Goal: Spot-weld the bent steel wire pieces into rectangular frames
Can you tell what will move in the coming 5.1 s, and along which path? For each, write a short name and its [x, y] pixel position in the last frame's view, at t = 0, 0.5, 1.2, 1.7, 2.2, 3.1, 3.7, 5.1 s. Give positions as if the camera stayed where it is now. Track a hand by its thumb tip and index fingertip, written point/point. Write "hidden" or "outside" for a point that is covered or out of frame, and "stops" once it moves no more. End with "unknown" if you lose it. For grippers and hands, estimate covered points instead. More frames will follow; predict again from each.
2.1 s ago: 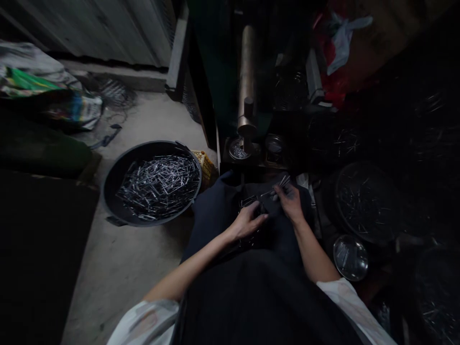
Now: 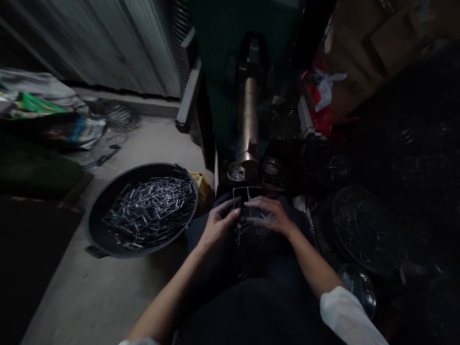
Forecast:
bent steel wire piece: [241, 196] [239, 191] [236, 170] [235, 169] hidden hidden hidden hidden
bent steel wire piece: hidden hidden hidden hidden hidden [253, 211] [250, 213] [243, 208]
bunch of short steel rods: [263, 215] [259, 208] [264, 185] [267, 187] [287, 218] [273, 216] [263, 212] [261, 234]
left hand: [242, 210]/[240, 198] [240, 202]/[239, 192] [239, 176]/[238, 171] [238, 173]/[237, 168] [191, 207]/[187, 201] [245, 222]/[246, 222] [246, 220]/[247, 212] [238, 216]/[237, 217]
right hand: [249, 222]/[244, 206] [247, 214]/[242, 199] [250, 184]/[251, 184] [257, 188]/[258, 181] [279, 225]/[283, 224] [267, 219]/[266, 212] [255, 211]/[255, 217] [250, 234]/[244, 222]

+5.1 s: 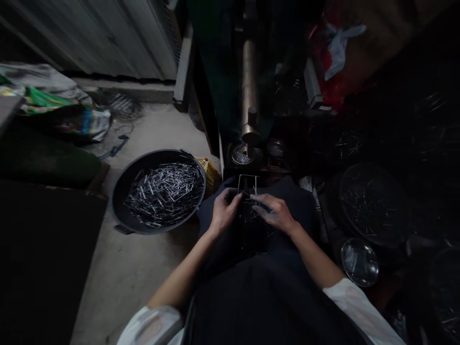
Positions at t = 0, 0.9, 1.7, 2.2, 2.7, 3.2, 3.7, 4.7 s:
bent steel wire piece: [247, 186] [247, 176] [243, 171] [243, 169] [240, 148] [235, 147] hidden hidden
bunch of short steel rods: [266, 209] [265, 195] [262, 189] [262, 186] [266, 164] [270, 165] [284, 204] [287, 195]
left hand: [243, 193]/[242, 195] [246, 186]/[244, 186] [241, 182]/[241, 182] [241, 180]/[240, 180] [240, 154]/[237, 157] [236, 151]/[232, 154] [211, 175]/[208, 172] [241, 190]/[240, 196]
right hand: [255, 209]/[249, 198] [255, 196]/[249, 188] [252, 192]/[246, 184] [250, 191]/[246, 182] [255, 162]/[257, 165] [260, 170]/[261, 161] [278, 204]/[278, 205] [280, 196]/[283, 194]

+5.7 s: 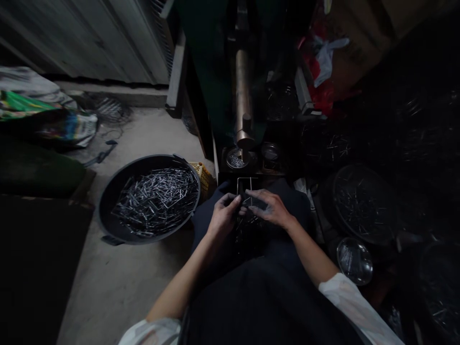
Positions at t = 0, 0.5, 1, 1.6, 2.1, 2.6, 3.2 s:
bent steel wire piece: [244, 187] [242, 183] [240, 179] [237, 174] [236, 162] [231, 150] [178, 173]
left hand: [244, 197]/[238, 201] [243, 193]/[237, 197] [241, 189]/[235, 194] [238, 184]/[233, 190] [236, 172]/[231, 177] [233, 154]/[228, 159] [178, 176]/[175, 183]
right hand: [251, 209]/[245, 191] [250, 204]/[243, 187] [248, 200]/[242, 184] [248, 195]/[240, 179] [245, 182]/[252, 179] [247, 162]/[250, 164] [313, 194]/[312, 194]

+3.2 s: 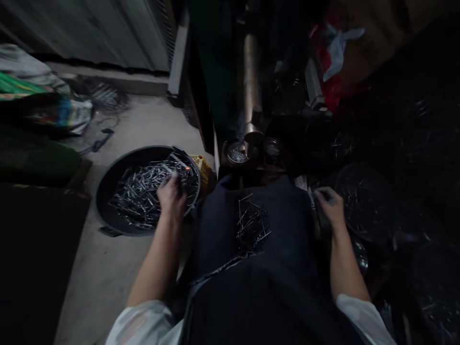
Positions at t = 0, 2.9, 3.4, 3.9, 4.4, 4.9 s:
bent steel wire piece: hidden hidden [271, 200] [246, 188] [247, 181] [245, 178]
bunch of short steel rods: hidden [347, 253] [345, 222] [269, 207] [269, 201] [267, 199]
left hand: [180, 170]/[177, 177] [248, 243]/[243, 237] [269, 212]/[262, 207] [246, 202]/[243, 193] [247, 196]/[243, 185] [245, 194]/[241, 183]
right hand: [316, 193]/[315, 193] [346, 247]/[351, 248] [335, 221]/[335, 219] [256, 211]/[251, 196] [255, 204]/[253, 189] [254, 201]/[251, 187]

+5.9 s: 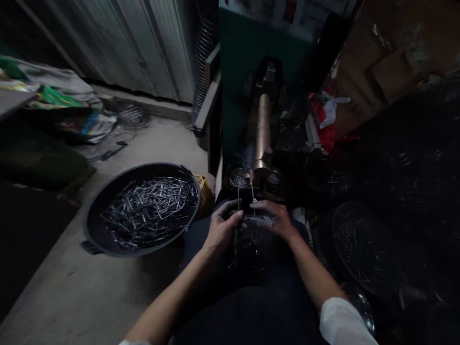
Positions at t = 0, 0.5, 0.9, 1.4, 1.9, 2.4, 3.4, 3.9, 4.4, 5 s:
bent steel wire piece: [245, 196] [244, 196] [246, 176] [243, 174] hidden hidden hidden hidden hidden hidden
bent steel wire piece: hidden hidden hidden hidden hidden hidden [247, 203] [246, 198] [245, 196] [244, 175]
bunch of short steel rods: [265, 220] [265, 214] [270, 193] [275, 194] [290, 227] [293, 225] [268, 230] [267, 223] [267, 217] [270, 192]
left hand: [244, 212]/[241, 201] [244, 206]/[241, 196] [248, 185]/[244, 179] [245, 182]/[240, 177] unknown
right hand: [253, 222]/[250, 208] [253, 213]/[254, 203] [255, 192]/[258, 192] [266, 195]/[266, 192] [283, 233]/[283, 231] [286, 230]/[292, 232] [253, 228]/[250, 215] [253, 222]/[249, 210] [252, 215]/[253, 203] [257, 188]/[258, 190]

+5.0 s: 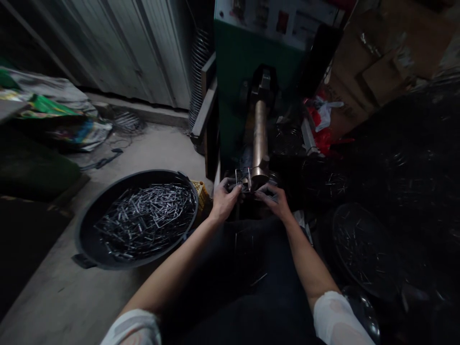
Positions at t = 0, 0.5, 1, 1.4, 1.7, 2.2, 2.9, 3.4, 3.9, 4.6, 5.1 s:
bent steel wire piece: [243, 179] [180, 183] hidden hidden hidden hidden hidden hidden hidden hidden hidden
bent steel wire piece: hidden hidden hidden [246, 241] [247, 222] [248, 212] [245, 203] [245, 200] [243, 181] [195, 182] hidden
bunch of short steel rods: [270, 196] [291, 219] [290, 224] [292, 227] [268, 251] [266, 236] [266, 227] [265, 223] [269, 200] [290, 218] [291, 225]
left hand: [244, 183]/[238, 183] [188, 190]/[185, 192] [242, 242]/[237, 242] [235, 259]/[235, 262] [241, 233]/[233, 236] [247, 226]/[244, 225] [244, 218]/[239, 216] [244, 214]/[240, 212] [243, 188]/[238, 188] [197, 187]/[193, 192] [247, 230]/[247, 233]
right hand: [256, 192]/[257, 194] [282, 224]/[284, 221] [283, 227]/[290, 229] [285, 230]/[289, 231] [258, 251]/[255, 237] [254, 237]/[251, 223] [252, 229]/[249, 217] [252, 225]/[249, 214] [256, 195]/[255, 195] [280, 219]/[279, 215] [283, 226]/[284, 221]

